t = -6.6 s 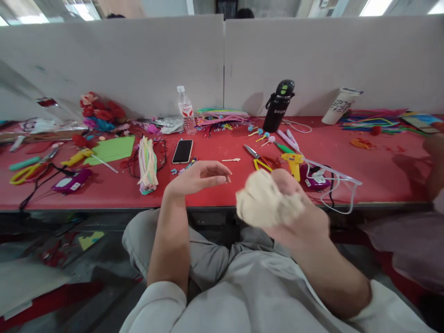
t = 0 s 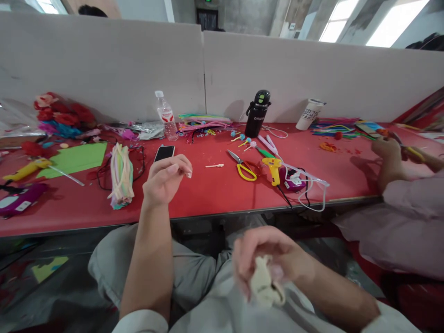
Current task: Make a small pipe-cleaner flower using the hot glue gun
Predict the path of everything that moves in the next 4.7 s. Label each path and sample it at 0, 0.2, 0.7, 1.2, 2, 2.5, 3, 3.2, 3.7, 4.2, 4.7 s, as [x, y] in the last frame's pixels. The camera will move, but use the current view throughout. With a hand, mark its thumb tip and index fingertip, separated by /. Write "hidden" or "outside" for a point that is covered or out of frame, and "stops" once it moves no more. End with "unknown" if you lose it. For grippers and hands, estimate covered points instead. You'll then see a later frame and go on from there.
small stem with pale yellow pipe-cleaner tip: [216, 166] [216, 166] [216, 166] [216, 166] [216, 166] [216, 166] [216, 166] [216, 166] [205, 167] [209, 171] [211, 167]
left hand: [175, 166]/[188, 171] [178, 165]/[190, 170] [187, 165]/[197, 170] [201, 172]/[208, 178] [234, 194]/[234, 196] [222, 191]/[223, 194] [173, 171]/[174, 171] [166, 172]/[167, 173] [201, 172]/[201, 164] [210, 173]/[209, 176] [209, 171]/[210, 172]
right hand: [280, 282]/[247, 270] [272, 229]/[270, 229] [284, 257]/[279, 255] [277, 245]/[276, 244] unknown

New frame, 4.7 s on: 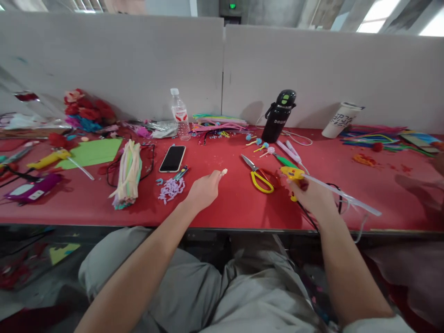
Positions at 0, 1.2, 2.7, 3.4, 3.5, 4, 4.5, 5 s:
small stem with pale yellow pipe-cleaner tip: [223, 173] [207, 175] stops
yellow hot glue gun: [293, 176] [237, 176] [236, 178] [238, 174] [244, 170] [256, 154] [238, 174] [237, 174]
yellow-handled scissors: [257, 175] [257, 175] [257, 175] [257, 175] [257, 175] [259, 163] stops
left hand: [220, 177]/[221, 178] [207, 177]/[208, 183] [207, 179]/[209, 186] stops
right hand: [288, 181]/[295, 184] [228, 181]/[230, 186] [228, 183]/[233, 189] [231, 179]/[236, 185] [236, 175]/[240, 181] [248, 159]/[251, 165] [232, 181]/[234, 184] [229, 183]/[226, 178]

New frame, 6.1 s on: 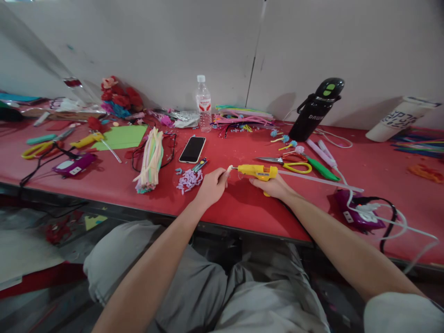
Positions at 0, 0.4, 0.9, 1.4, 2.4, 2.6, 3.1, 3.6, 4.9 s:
small stem with pale yellow pipe-cleaner tip: [228, 170] [228, 170] [229, 171] [205, 149] [200, 155] [200, 158] [208, 162] [223, 167] [226, 172]
yellow hot glue gun: [259, 173] [259, 172] [264, 169] [284, 164] [291, 168] stops
short lilac pipe-cleaner piece: hidden hidden hidden hidden hidden hidden [219, 175] [235, 174] [235, 178]
left hand: [228, 173]/[228, 182] [229, 172]/[228, 182] [230, 172]/[230, 181] [208, 151]/[211, 159] [205, 158]/[202, 169] [204, 158]/[201, 169] [212, 161]/[212, 170] [229, 171]/[221, 179] [234, 177]/[227, 184]
right hand: [250, 180]/[245, 174] [251, 180]/[245, 173] [255, 175]/[251, 168] [277, 175]/[279, 166] [208, 189]/[205, 186] [201, 186]/[198, 185] [219, 175]/[219, 177] [236, 175]/[237, 177] [237, 177]/[236, 178]

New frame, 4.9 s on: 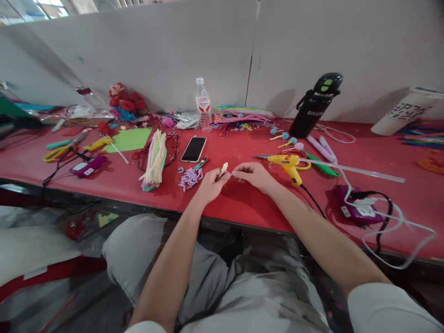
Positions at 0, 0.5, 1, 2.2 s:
small stem with pale yellow pipe-cleaner tip: [223, 169] [225, 168] [230, 171] [232, 172]
right hand: [233, 174]/[233, 175] [237, 168]/[239, 173] [238, 168]/[239, 171] [238, 167]/[240, 169]

